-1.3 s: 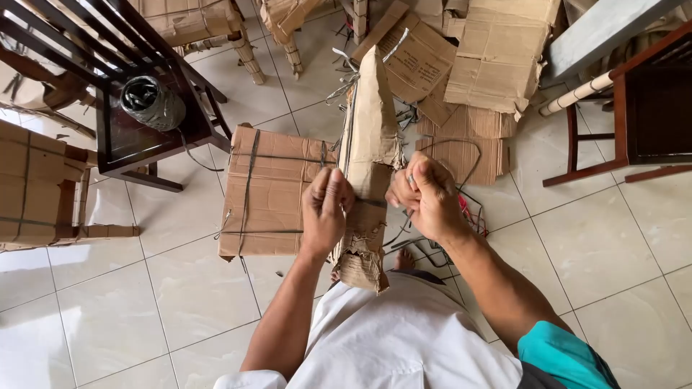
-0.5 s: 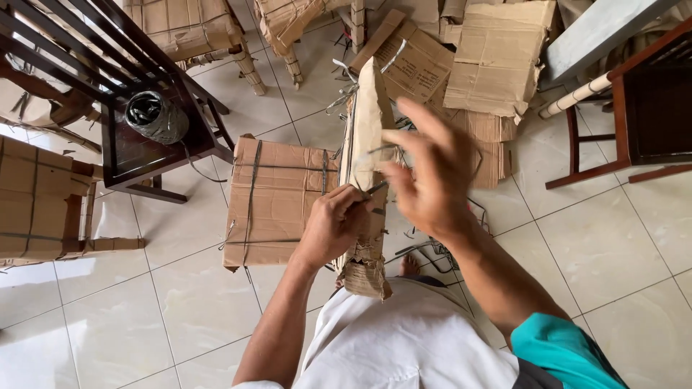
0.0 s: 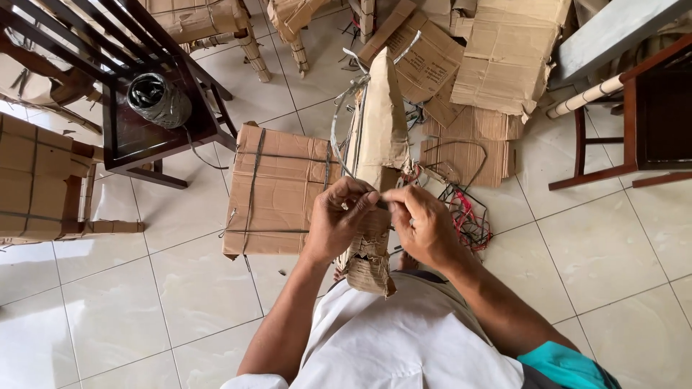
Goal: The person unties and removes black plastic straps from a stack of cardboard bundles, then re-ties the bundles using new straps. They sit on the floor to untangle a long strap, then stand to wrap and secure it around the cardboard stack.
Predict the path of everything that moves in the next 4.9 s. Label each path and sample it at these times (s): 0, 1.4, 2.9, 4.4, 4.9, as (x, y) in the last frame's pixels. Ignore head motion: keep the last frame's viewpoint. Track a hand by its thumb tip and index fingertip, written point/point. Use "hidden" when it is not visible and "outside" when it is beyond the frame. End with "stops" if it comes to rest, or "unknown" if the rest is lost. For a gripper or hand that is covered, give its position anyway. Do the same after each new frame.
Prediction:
black plastic strap with bow knot: (378, 197) (368, 188) (381, 118) stops
left hand: (377, 197)/(374, 200) (367, 193)/(370, 191) (352, 230)/(353, 200) (333, 301)/(332, 301) (309, 302)/(313, 305)
right hand: (393, 204)/(385, 197) (373, 187)/(373, 194) (379, 237)/(378, 193) (409, 161)/(416, 156) (409, 161)/(414, 145)

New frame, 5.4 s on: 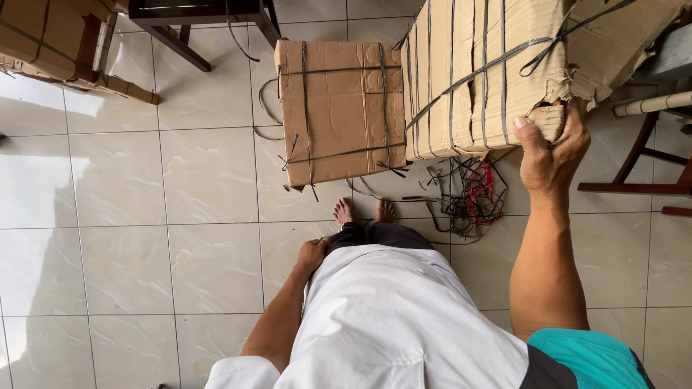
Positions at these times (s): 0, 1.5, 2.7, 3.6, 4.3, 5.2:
black plastic strap with bow knot: (508, 55) (474, 74) (484, 73) stops
left hand: (326, 240)/(328, 247) (424, 112)/(424, 110) (352, 232)/(350, 231) (352, 233)/(350, 235) (362, 222)/(359, 226) (516, 224)/(543, 181)
right hand: (524, 121)/(536, 103) (491, 123)/(510, 111) (495, 119)/(513, 112) (500, 118)/(524, 98) (499, 114)/(521, 101) (518, 120)/(530, 99)

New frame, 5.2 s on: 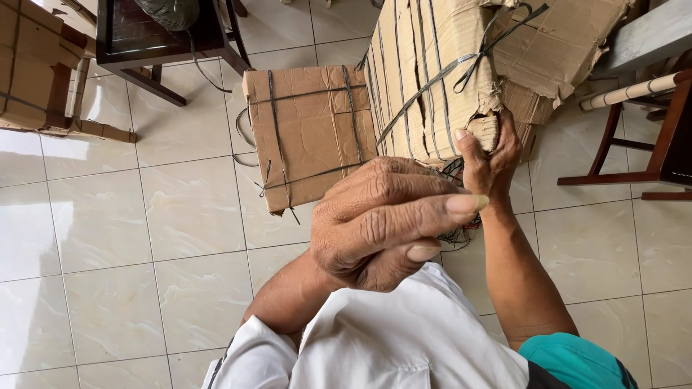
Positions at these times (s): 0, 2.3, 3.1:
left hand: (439, 256)/(463, 209) (250, 286)/(253, 287) (258, 275)/(262, 274)
right hand: (465, 134)/(475, 113) (487, 120)/(493, 107) (460, 159)/(481, 151)

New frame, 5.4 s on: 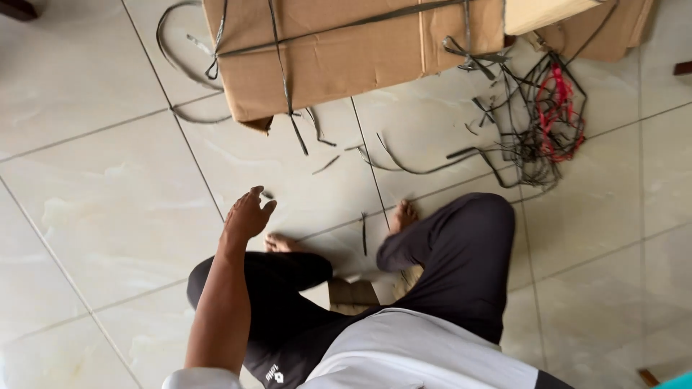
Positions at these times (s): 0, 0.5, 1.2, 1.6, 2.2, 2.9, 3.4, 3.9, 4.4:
long black plastic strap: (178, 70) (178, 70) (210, 88) (249, 84) (322, 207) (346, 260) (330, 205) (306, 199) (313, 195)
thin black plastic strap: (422, 172) (422, 172) (422, 172) (422, 172) (422, 172) (422, 172) (422, 172) (422, 172) (427, 202)
left hand: (272, 204)/(260, 191) (275, 205)/(266, 189) (255, 159)/(246, 148) (271, 175)/(269, 172) (397, 216)/(394, 216) (377, 233)/(380, 235) (333, 204)/(336, 208) (314, 197)/(315, 199) (318, 198)/(319, 200)

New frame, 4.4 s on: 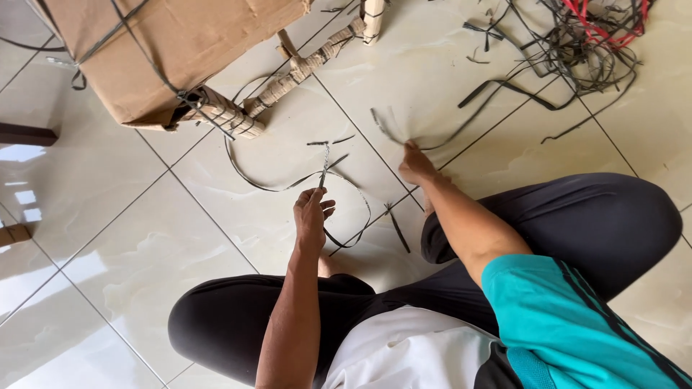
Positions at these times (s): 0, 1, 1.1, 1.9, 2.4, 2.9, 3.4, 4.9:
long black plastic strap: (290, 186) (311, 187) (311, 189) (309, 219) (311, 249) (297, 243) (238, 242) (323, 223)
thin black plastic strap: (438, 146) (399, 160) (399, 160) (399, 160) (399, 160) (399, 160) (356, 181) (350, 268)
bent black plastic strap: (503, 83) (483, 122) (477, 124) (336, 217) (335, 195) (208, 179) (101, 291) hidden
left hand: (320, 188)/(324, 191) (291, 188)/(292, 190) (296, 187)/(296, 189) (317, 189)/(327, 202) (287, 190)/(296, 198) (233, 190)/(244, 199) (155, 246)/(163, 246) (329, 210)/(334, 206)
right hand: (405, 163)/(400, 149) (443, 155)/(449, 141) (441, 154)/(451, 144) (335, 201)/(332, 188) (367, 154)/(375, 154) (369, 208)/(342, 205) (359, 188)/(360, 187) (346, 180)/(333, 166)

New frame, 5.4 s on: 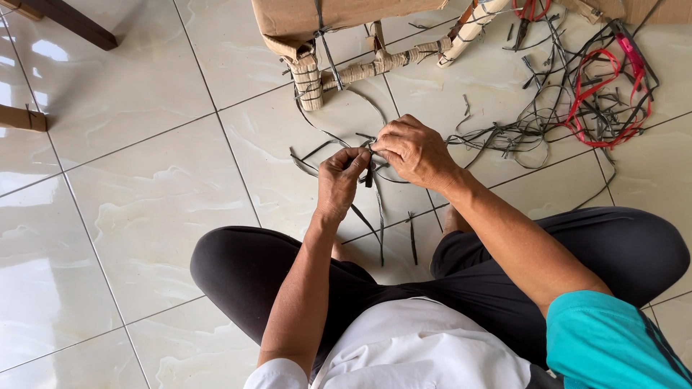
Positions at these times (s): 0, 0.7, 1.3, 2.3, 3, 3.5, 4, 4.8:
long black plastic strap: (362, 164) (365, 164) (365, 161) (370, 156) (360, 153) (369, 149) (393, 106) (352, 145)
left hand: (369, 154)/(370, 154) (368, 164)/(372, 163) (372, 167)/(373, 164) (374, 154)/(373, 152) (357, 150)/(362, 150) (367, 150)/(369, 155) (326, 141)/(328, 150) (309, 140)/(303, 124)
right hand: (379, 149)/(381, 154) (376, 161)/(377, 158) (380, 159)/(378, 158) (378, 137)/(375, 137) (380, 141)/(379, 142) (383, 132)/(381, 131) (497, 59)/(490, 62) (385, 137)/(382, 150)

